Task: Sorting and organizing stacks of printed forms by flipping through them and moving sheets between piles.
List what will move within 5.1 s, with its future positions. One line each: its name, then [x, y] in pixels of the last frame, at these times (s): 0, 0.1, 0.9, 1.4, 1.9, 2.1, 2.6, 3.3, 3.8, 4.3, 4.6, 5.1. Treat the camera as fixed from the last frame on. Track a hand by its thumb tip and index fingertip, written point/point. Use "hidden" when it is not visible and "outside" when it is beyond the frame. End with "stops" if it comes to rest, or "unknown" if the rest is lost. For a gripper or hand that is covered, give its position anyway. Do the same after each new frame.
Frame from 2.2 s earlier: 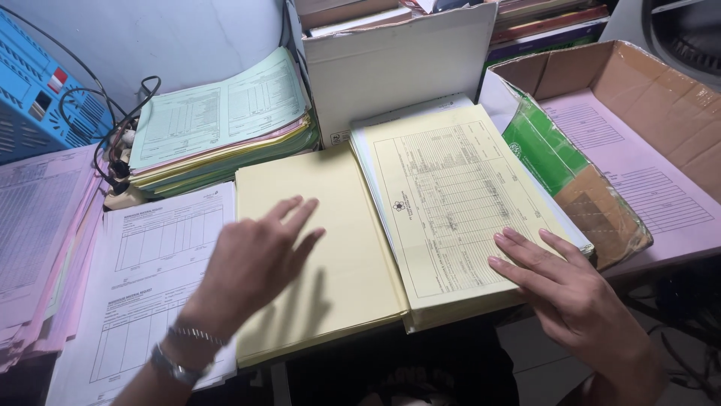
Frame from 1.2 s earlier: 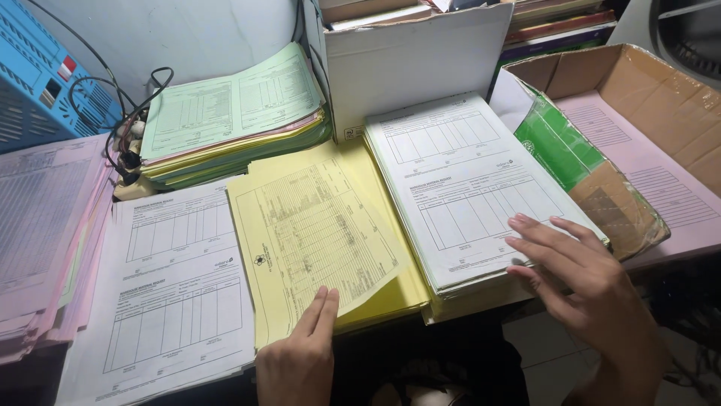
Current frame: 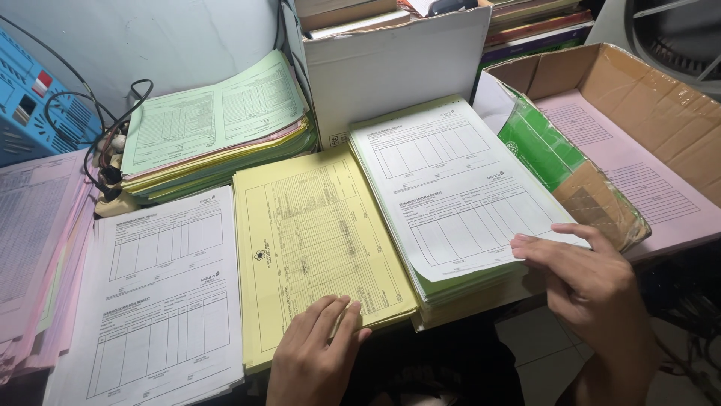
white form with two tables: [456, 186] [457, 186] [463, 198] [465, 205] [437, 205] [407, 220] [342, 235] [300, 229] [288, 236] [280, 239] [269, 239] [111, 294]
left hand: [369, 326]/[358, 307] [370, 328]/[358, 308] [369, 327]/[358, 313] [368, 323]/[357, 314] [384, 325]/[375, 313] [391, 343]/[416, 313] [334, 325]/[357, 301] [307, 317]/[311, 289] [282, 332]/[294, 309] [275, 332]/[288, 289] [264, 329]/[272, 291] [132, 363]/[125, 339]
right hand: [547, 260]/[517, 252] [553, 260]/[520, 250] [545, 254]/[531, 256] [553, 265]/[536, 244] [498, 277]/[480, 275] [460, 324]/[432, 303] [465, 311]/[465, 274] [518, 280]/[513, 251] stops

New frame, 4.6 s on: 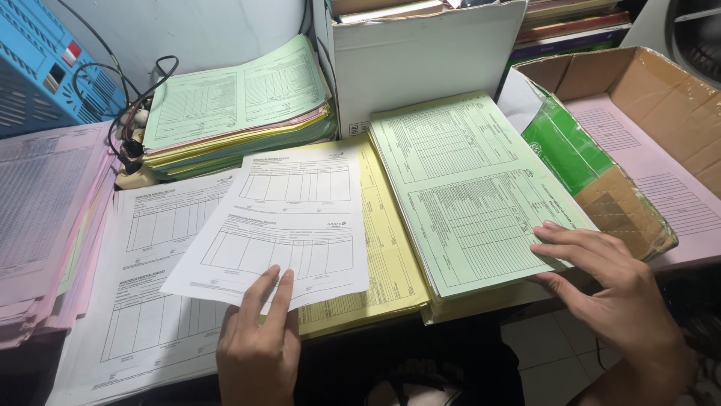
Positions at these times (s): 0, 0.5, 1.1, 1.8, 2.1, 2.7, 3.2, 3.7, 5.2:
white form with two tables: [287, 223] [132, 266] [85, 297] [70, 303] [144, 285] [175, 273] stops
green two-section checklist form: [475, 189] [475, 189] [475, 189] [475, 189] [475, 189] [475, 189] [475, 191] [470, 189] [136, 127]
left hand: [277, 311]/[288, 275] [148, 333]/[143, 310] [126, 383]/[150, 345] [137, 384]/[170, 343] [186, 399]/[166, 344] [208, 384]/[190, 321] [204, 391]/[189, 328] [204, 389]/[195, 328] [150, 192]/[143, 190]
right hand: [535, 279]/[531, 253] [535, 281]/[531, 253] [538, 274]/[533, 247] [540, 272]/[534, 247] [529, 276]/[526, 253] [535, 281]/[529, 253] [573, 262]/[548, 246] [584, 258]/[550, 242] [488, 270]/[478, 254]

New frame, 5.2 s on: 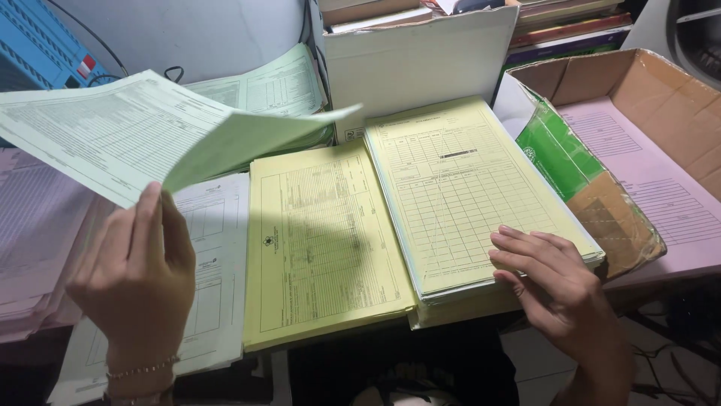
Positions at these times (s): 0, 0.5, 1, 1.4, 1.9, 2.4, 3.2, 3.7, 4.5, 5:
green two-section checklist form: [158, 130] [201, 86] [248, 102] [249, 102] [249, 101] [267, 106] stops
yellow grid form with black bar: [471, 194] [471, 194] [471, 194] [471, 194] [471, 194] [490, 200] [372, 221] [378, 231] [364, 236] [364, 236]
left hand: [169, 192]/[162, 190] [206, 113]/[201, 107] [247, 136]/[261, 147] [272, 131]/[271, 135] [278, 132]/[266, 139] [325, 231]/[322, 203] [371, 308]/[377, 294] [409, 325]/[400, 302] [390, 344]/[352, 305] [367, 343]/[340, 305]
right hand: [499, 274]/[489, 257] [504, 269]/[493, 254] [511, 271]/[500, 256] [515, 273]/[504, 259] [516, 275]/[506, 260] [565, 273]/[523, 268] [406, 305]/[384, 294] [423, 318]/[406, 302] [452, 336]/[436, 305] [581, 299]/[553, 255]

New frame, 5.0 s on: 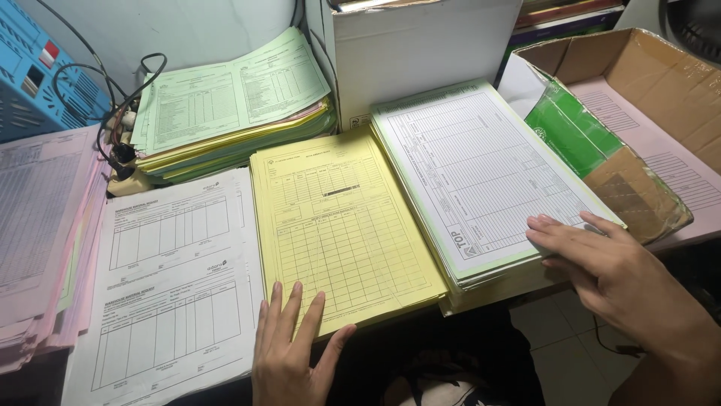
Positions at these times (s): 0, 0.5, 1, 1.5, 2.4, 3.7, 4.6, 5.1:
white TOP form: [482, 175] [489, 178] [492, 187] [478, 192] [296, 222] [155, 295] [105, 297] [105, 297]
green two-section checklist form: hidden hidden [429, 111] [429, 111] [429, 111] [477, 176] [467, 195] [433, 247]
left hand: [352, 331]/[323, 296] [352, 332]/[322, 295] [350, 332]/[319, 296] [377, 325]/[348, 293] [275, 307]/[279, 285] [168, 394]/[151, 372] [268, 348]/[254, 315] [366, 293]/[371, 242]
right hand: [554, 272]/[527, 232] [565, 243]/[550, 229] [574, 236]/[575, 230] [592, 239]/[552, 234] [498, 277]/[484, 254] [518, 273]/[503, 251] [541, 270]/[518, 276] [537, 337]/[501, 326]

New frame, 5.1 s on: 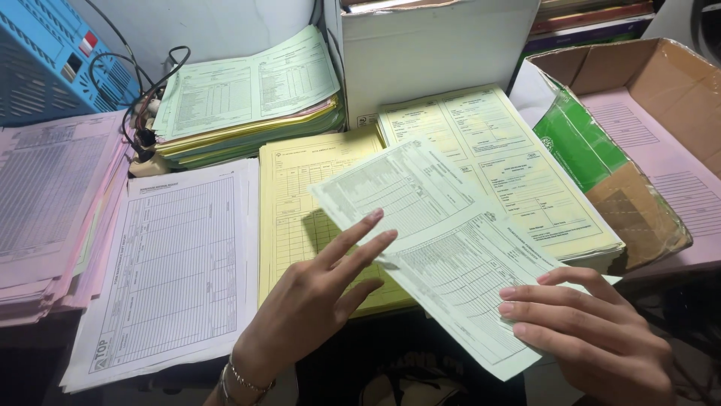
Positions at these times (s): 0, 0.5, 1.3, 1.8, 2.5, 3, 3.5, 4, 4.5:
green two-section checklist form: [451, 242] [305, 152] [235, 78] [246, 80] stops
yellow four-panel form: [501, 171] [501, 171] [501, 171] [501, 171] [501, 171] [478, 173] [482, 180] [464, 195] [369, 213]
left hand: [378, 287]/[388, 236] [282, 199]/[286, 171] [239, 105]/[237, 87] [245, 112]/[256, 116] [309, 147]/[292, 114] [382, 317]/[372, 272] [387, 306]/[380, 274] [394, 311]/[387, 289] [369, 329]/[359, 291]
right hand: [551, 346]/[514, 332] [523, 260]/[517, 249] [534, 256]/[524, 244] [539, 260]/[528, 246] [543, 274]/[532, 250] [568, 256]/[537, 249] [553, 258]/[556, 258] [498, 301]/[468, 294] [421, 329]/[412, 312]

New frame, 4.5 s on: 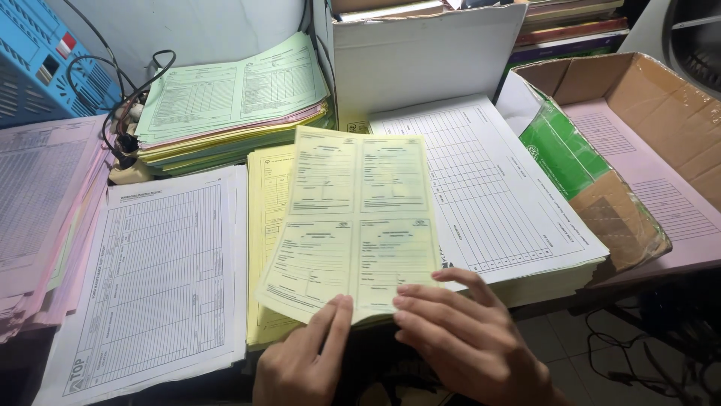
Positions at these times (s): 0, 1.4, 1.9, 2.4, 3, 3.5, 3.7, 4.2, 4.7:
yellow four-panel form: [355, 220] [327, 230] stops
white ledger form with black logo: [501, 186] [476, 190] [479, 198] [494, 212] [436, 234] [382, 234] [325, 225] [234, 227] [159, 267]
green form with two tables: hidden hidden hidden hidden hidden [495, 207] [466, 207] [452, 204] [450, 202]
left hand: [356, 336]/[346, 299] [353, 325]/[337, 298] [396, 333]/[389, 318] [431, 352]/[435, 336] [420, 354]/[416, 321] [308, 307]/[316, 288] [255, 293]/[260, 281] [174, 311]/[191, 287] [116, 369]/[131, 344]
right hand: [407, 335]/[399, 318] [554, 265]/[529, 258] [544, 267]/[534, 272] [543, 279]/[538, 292] [477, 315]/[465, 311] [538, 269]/[526, 268] [557, 268]/[532, 263] [548, 278]/[526, 257] [547, 280]/[524, 255]

